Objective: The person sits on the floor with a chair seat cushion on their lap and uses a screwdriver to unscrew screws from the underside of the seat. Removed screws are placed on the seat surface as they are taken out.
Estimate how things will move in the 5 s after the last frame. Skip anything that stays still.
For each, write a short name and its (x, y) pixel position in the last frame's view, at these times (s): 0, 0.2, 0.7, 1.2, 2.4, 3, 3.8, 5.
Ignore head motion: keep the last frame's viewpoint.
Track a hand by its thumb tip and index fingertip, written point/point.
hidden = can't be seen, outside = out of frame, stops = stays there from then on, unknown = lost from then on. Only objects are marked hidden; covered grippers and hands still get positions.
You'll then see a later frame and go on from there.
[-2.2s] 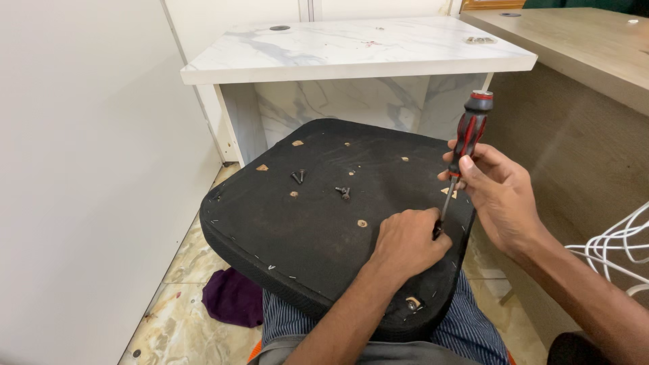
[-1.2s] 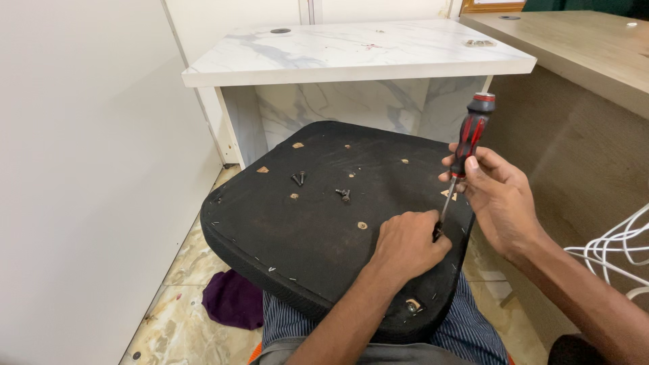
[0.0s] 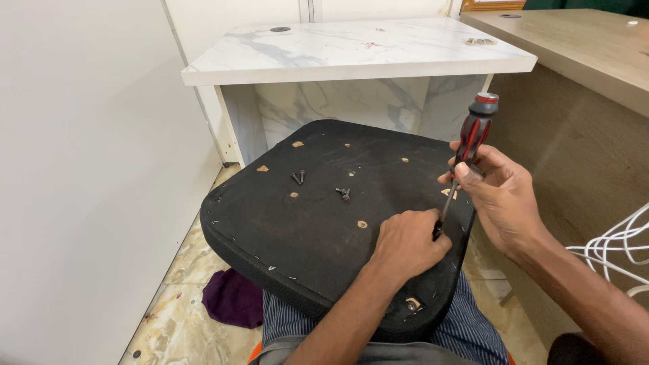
right hand: (459, 168)/(453, 149) (465, 165)/(449, 150) (469, 159)/(451, 151) (461, 168)/(451, 154) stops

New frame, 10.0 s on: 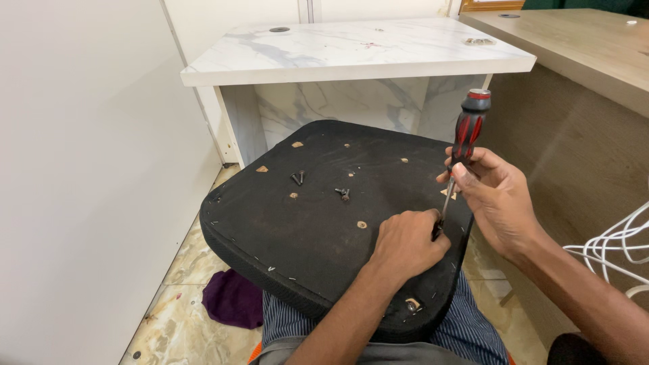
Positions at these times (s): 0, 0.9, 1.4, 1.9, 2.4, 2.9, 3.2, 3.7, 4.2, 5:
right hand: (457, 168)/(448, 157) (467, 161)/(449, 154) (469, 162)/(448, 151) (467, 164)/(455, 144) (459, 171)/(452, 153) (453, 171)/(447, 161) (461, 167)/(444, 155) (456, 170)/(446, 159) (466, 162)/(448, 155) (457, 168)/(448, 157)

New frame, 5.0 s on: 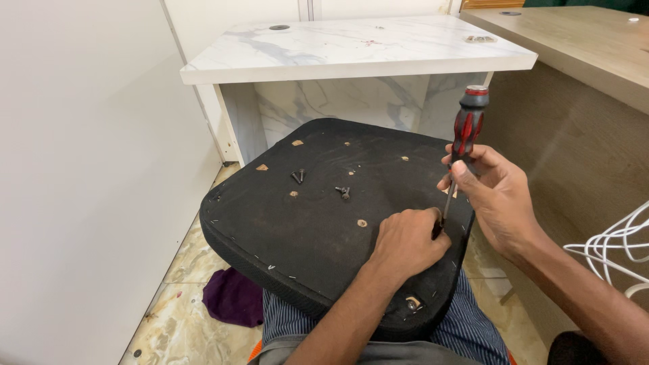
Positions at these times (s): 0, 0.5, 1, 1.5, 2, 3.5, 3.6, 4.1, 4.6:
right hand: (457, 166)/(449, 155) (466, 164)/(450, 149) (468, 162)/(454, 149) (472, 159)/(453, 145) (466, 163)/(456, 150) (462, 165)/(451, 153) (463, 164)/(450, 153) (460, 166)/(450, 151) (463, 162)/(452, 151)

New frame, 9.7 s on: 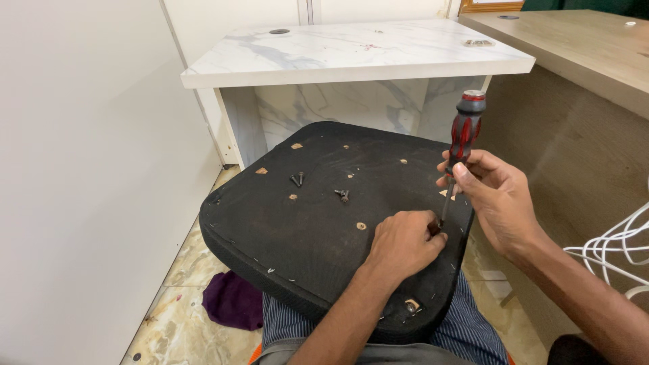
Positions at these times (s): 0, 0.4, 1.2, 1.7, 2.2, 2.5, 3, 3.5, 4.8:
red and black screwdriver: (458, 152) (457, 153) (466, 152) (476, 155) (505, 148) (494, 163) (466, 193) (463, 191) (437, 227)
long black screw: (438, 228) (437, 228) (435, 228) (437, 228) (435, 223) (426, 218) hidden hidden (393, 215)
left hand: (442, 238)/(432, 233) (441, 239)/(432, 236) (440, 238)/(427, 240) (457, 235)/(435, 240) (451, 229)/(432, 233) (440, 228)/(421, 235) (410, 217)/(401, 205) (417, 207)/(412, 202) (339, 236)/(325, 257)
right hand: (459, 168)/(447, 159) (461, 167)/(443, 162) (470, 161)/(453, 151) (477, 157)/(460, 141) (510, 143)/(496, 133) (495, 156)/(493, 151) (472, 174)/(464, 178) (468, 173)/(457, 172) (422, 234)/(433, 234)

